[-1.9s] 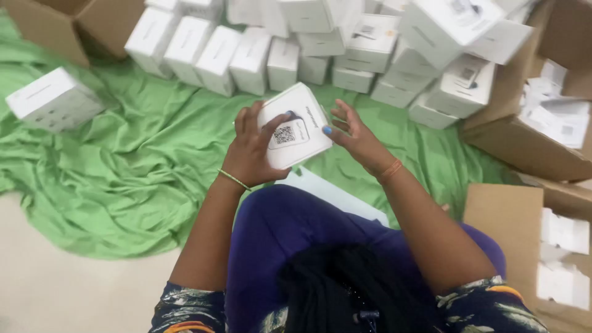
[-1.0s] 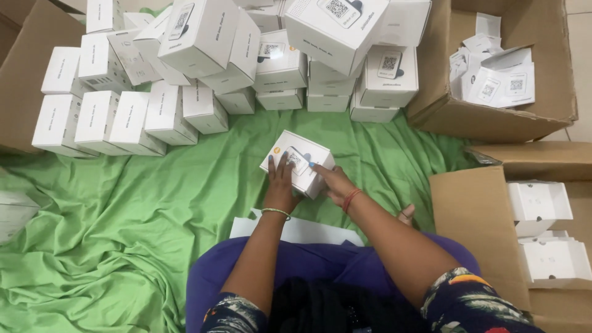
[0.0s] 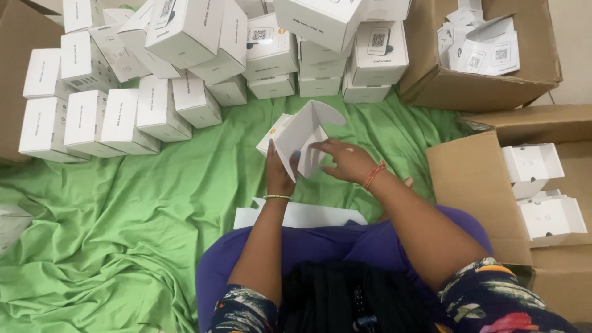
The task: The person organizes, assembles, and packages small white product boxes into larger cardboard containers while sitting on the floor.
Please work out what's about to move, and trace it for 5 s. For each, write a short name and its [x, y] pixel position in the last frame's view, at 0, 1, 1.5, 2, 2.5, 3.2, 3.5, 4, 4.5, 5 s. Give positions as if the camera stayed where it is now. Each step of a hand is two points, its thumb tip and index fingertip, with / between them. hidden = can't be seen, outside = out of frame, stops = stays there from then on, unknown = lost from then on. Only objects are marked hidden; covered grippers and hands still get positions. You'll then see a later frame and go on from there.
white product box with hinged lid: [298, 143] [294, 158] [308, 162] [314, 166] [317, 163] [314, 164] stops
white insert tray with finger holes: hidden [304, 170] [312, 172] [316, 176] [316, 172] [350, 152] [342, 155] [349, 130] [351, 160] [358, 140]
folded white cardboard divider: hidden hidden hidden hidden hidden [318, 171] [320, 175] [326, 166] [324, 176] [333, 165]
left hand: [301, 158]/[299, 144] [260, 140]/[256, 136] [269, 144]/[235, 129] [302, 189]/[297, 154] [303, 196]/[284, 147] [310, 177]/[311, 156] [315, 179]/[309, 148] [301, 173]/[303, 152] [304, 179]/[308, 162] [292, 175]/[299, 160]
right hand: [322, 171]/[311, 148] [324, 201]/[311, 198] [328, 211]/[304, 204] [322, 187]/[312, 155] [327, 188]/[319, 159] [360, 171]/[362, 140] [352, 169]/[345, 135] [352, 148]/[362, 121] [343, 145]/[346, 132] [345, 155]/[327, 141]

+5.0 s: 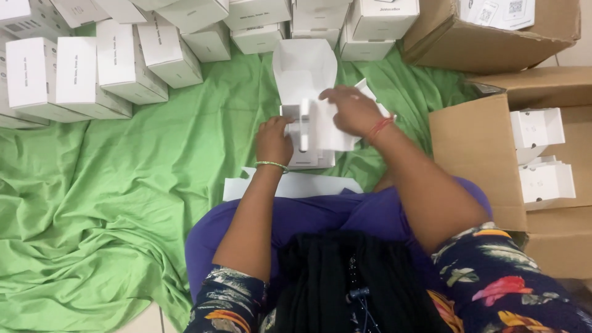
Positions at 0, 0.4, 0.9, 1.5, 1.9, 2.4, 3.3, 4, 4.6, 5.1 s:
white product box with hinged lid: [306, 130] [306, 130] [311, 130] [312, 131] [311, 132] [312, 132] [328, 125] stops
folded white cardboard divider: [328, 127] [364, 125] [381, 123] stops
bunch of white printed paper cards: [303, 156] [303, 156] [301, 141] [302, 143] [303, 147] [308, 147] [317, 105] [397, 71] outside outside
left hand: [284, 139]/[291, 122] [284, 139]/[287, 121] [290, 160]/[278, 115] [294, 159]/[280, 118] [293, 162]/[280, 118] [290, 163]/[280, 119] [315, 125]/[310, 111] [423, 91]/[414, 80] outside [392, 68]/[388, 56]
right hand: [344, 116]/[323, 99] [372, 107]/[367, 97] [299, 159]/[300, 120] [304, 163]/[302, 122] [306, 167]/[290, 125] [317, 163]/[309, 139] [326, 101]/[323, 73] [437, 78]/[433, 57] [553, 22]/[571, 23] [437, 66]/[437, 41]

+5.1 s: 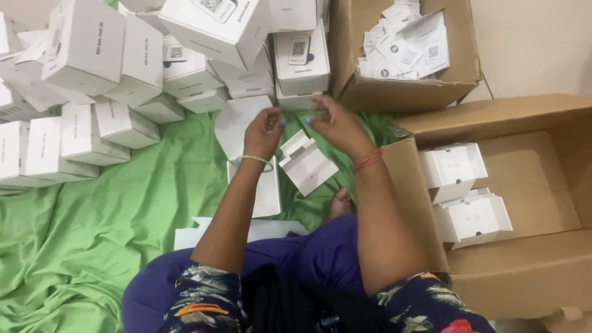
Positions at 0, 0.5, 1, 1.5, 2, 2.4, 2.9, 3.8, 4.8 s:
folded white cardboard divider: [310, 167] [310, 167] [307, 164] [279, 167] [271, 154] [413, 212] outside outside hidden
left hand: [284, 123]/[280, 112] [234, 185]/[211, 158] [241, 177]/[221, 149] [261, 177]/[245, 147] [265, 163]/[255, 136] [398, 226]/[409, 176] outside [477, 236]/[473, 196] [255, 176]/[252, 161]
right hand: [311, 121]/[311, 99] [262, 164]/[255, 149] [299, 145]/[293, 145] [269, 149]/[262, 146] [270, 156]/[270, 104] [408, 255]/[450, 192] outside [481, 233]/[514, 218] [302, 178]/[297, 128]

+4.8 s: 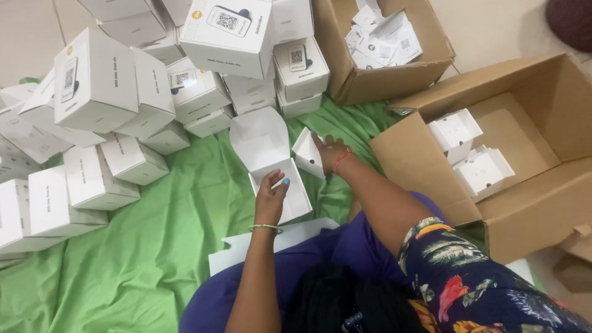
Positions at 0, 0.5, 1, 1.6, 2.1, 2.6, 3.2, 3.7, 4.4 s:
white insert tray with finger holes: [310, 153] [294, 170] [414, 156] [521, 152] [549, 147] [534, 158] [509, 168] [501, 169] [491, 166]
left hand: [286, 184]/[278, 171] [259, 176]/[270, 158] [385, 160]/[378, 131] [502, 160]/[491, 150] [512, 151]/[515, 147] [487, 171]/[484, 166] [496, 155]/[453, 151] [497, 183]/[449, 153] [481, 183]/[460, 153]
right hand: [329, 177]/[313, 131] [324, 196]/[288, 144] [484, 178]/[498, 117] outside outside/[581, 140] [581, 151]/[578, 135] [520, 167]/[543, 140] [517, 168]/[538, 140] [511, 168]/[505, 148]

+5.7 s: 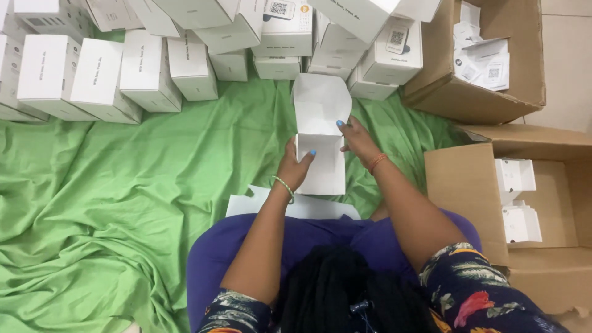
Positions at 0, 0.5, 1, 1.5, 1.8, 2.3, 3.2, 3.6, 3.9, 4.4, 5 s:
white product box with hinged lid: [320, 157] [313, 161] [312, 170] [312, 163] [320, 164] [330, 178] [311, 150] stops
left hand: [313, 153]/[293, 136] [293, 143]/[285, 136] [291, 150]/[275, 129] [292, 135]/[276, 131] [314, 172]/[276, 124] [303, 205]/[296, 152] [295, 181]/[281, 142] [302, 157]/[274, 138] [288, 140]/[284, 127] [289, 141]/[287, 131] [286, 141]/[283, 135]
right hand: [338, 123]/[340, 115] [331, 139]/[334, 102] [332, 144]/[333, 120] [341, 142]/[333, 119] [347, 160]/[337, 119] [341, 167]/[327, 145] [335, 176]/[330, 131] [331, 165]/[331, 127] [352, 124]/[338, 122] [344, 126]/[345, 144] [340, 135]/[333, 133]

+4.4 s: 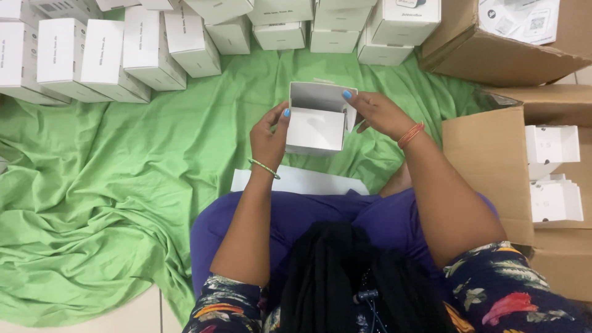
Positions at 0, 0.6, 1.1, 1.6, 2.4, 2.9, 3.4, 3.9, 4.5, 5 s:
white product box with hinged lid: [317, 118] [312, 119] [312, 120] [311, 124] [312, 126] [310, 122] [308, 86] outside outside outside
left hand: [287, 113]/[286, 102] [284, 112]/[282, 106] [284, 117]/[282, 110] [284, 120]/[281, 117] [311, 164]/[291, 104] [313, 154]/[287, 101] [293, 104]/[275, 84] [297, 93]/[277, 67] [273, 80]/[261, 58] [139, 138]/[136, 135]
right hand: [347, 95]/[351, 114] [341, 104]/[337, 103] [341, 108]/[338, 102] [340, 122]/[339, 103] [337, 155]/[328, 120] [332, 145]/[326, 119] [336, 120]/[330, 80] outside [278, 37]/outside [148, 184]/[123, 131]

